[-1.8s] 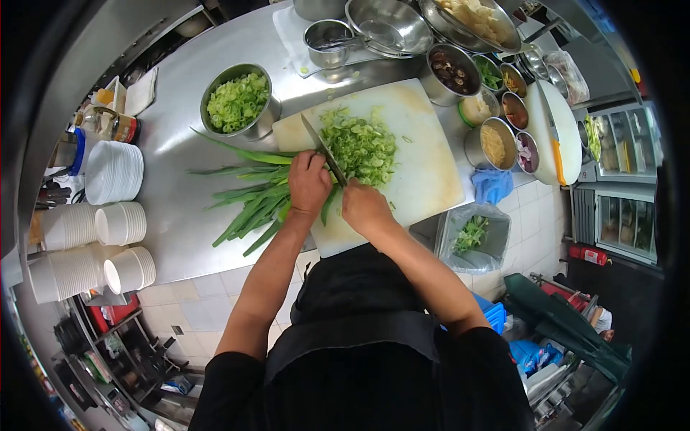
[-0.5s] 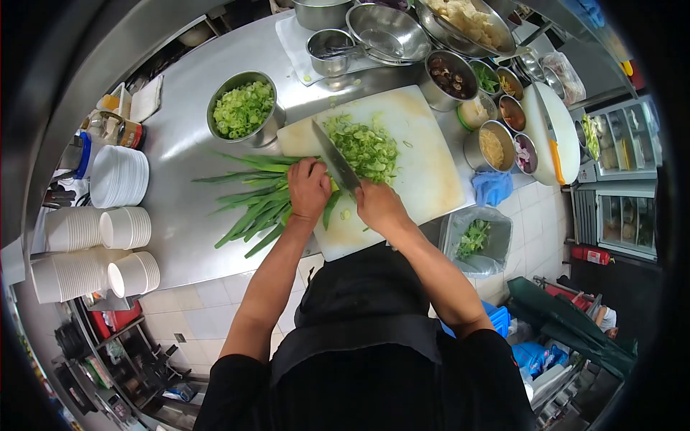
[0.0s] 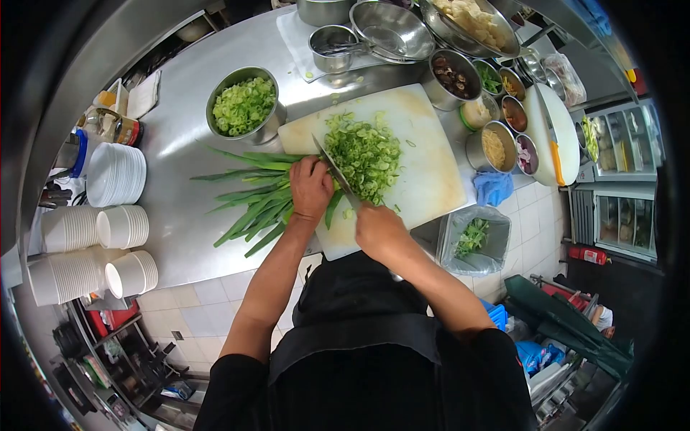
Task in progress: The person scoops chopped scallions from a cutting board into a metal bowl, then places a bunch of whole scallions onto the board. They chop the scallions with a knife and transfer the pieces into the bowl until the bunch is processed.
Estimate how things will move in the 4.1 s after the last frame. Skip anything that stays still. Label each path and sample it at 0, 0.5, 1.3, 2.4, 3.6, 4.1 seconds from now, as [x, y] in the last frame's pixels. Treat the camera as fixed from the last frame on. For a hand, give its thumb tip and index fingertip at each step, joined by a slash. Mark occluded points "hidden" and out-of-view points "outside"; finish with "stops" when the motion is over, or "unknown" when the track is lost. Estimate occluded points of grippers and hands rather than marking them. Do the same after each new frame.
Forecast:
steel cleaver knife: [336, 172] [351, 156] [396, 145] stops
bunch of whole scallions: [270, 193] [275, 197] [286, 200] [291, 203] [281, 196] [283, 195]
left hand: [323, 171]/[325, 164] [322, 169]/[326, 164] [319, 156]/[313, 141] [336, 215]/[317, 151] [318, 185]/[318, 144] [327, 188]/[319, 142]
right hand: [362, 216]/[364, 212] [383, 193]/[386, 196] [336, 180]/[336, 202] [337, 198]/[333, 199] [345, 193]/[348, 180] [336, 188]/[334, 186]

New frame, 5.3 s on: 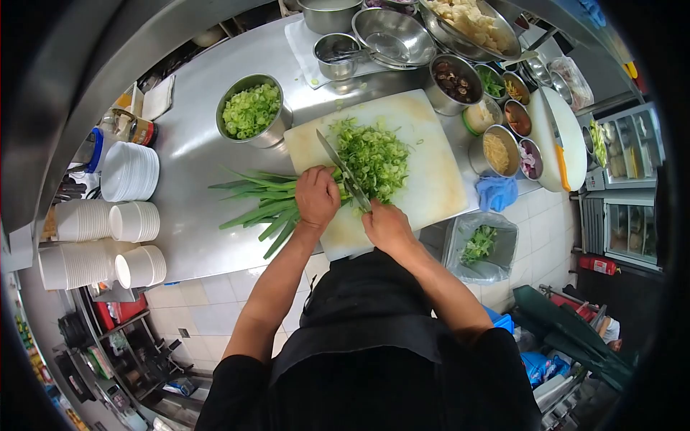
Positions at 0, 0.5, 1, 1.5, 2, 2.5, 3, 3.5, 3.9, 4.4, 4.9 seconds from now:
steel cleaver knife: [344, 170] [358, 190] [351, 186] [343, 177] [341, 177] [343, 183] [342, 187] [340, 187] [335, 169] [343, 164] [335, 160]
left hand: [328, 173]/[330, 165] [331, 176]/[334, 167] [328, 178]/[331, 168] [326, 179]/[329, 169] [324, 179]/[328, 169] [324, 180]/[326, 169] [320, 180]/[324, 170] [317, 181]/[322, 171] [315, 180]/[321, 173] [331, 176]/[336, 167] [330, 178]/[332, 170]
right hand: [366, 208]/[372, 206] [390, 235]/[394, 231] [379, 232]/[382, 229] [369, 221]/[374, 220] [364, 218]/[368, 216] [363, 224]/[371, 223] [369, 234]/[373, 231] [367, 227]/[374, 227] [361, 192]/[365, 195] [367, 194]/[374, 197] [363, 204]/[366, 199]

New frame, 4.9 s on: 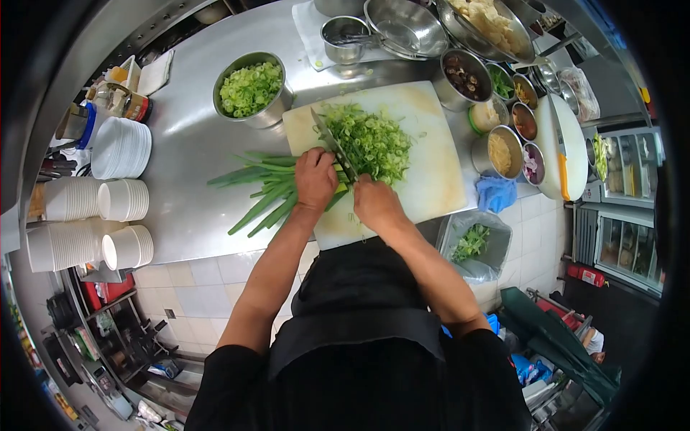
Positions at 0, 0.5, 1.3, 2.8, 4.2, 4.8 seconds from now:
steel cleaver knife: [334, 145] [335, 147] [329, 150] [343, 155] [395, 135] [395, 135]
left hand: [328, 164]/[331, 156] [327, 164]/[330, 156] [322, 164]/[326, 157] [341, 207]/[323, 143] [322, 197]/[313, 138] [325, 203]/[310, 138]
right hand: [361, 194]/[365, 189] [364, 190]/[367, 186] [354, 194]/[358, 191] [367, 183]/[369, 190] [388, 201]/[389, 195] [337, 191]/[345, 183]

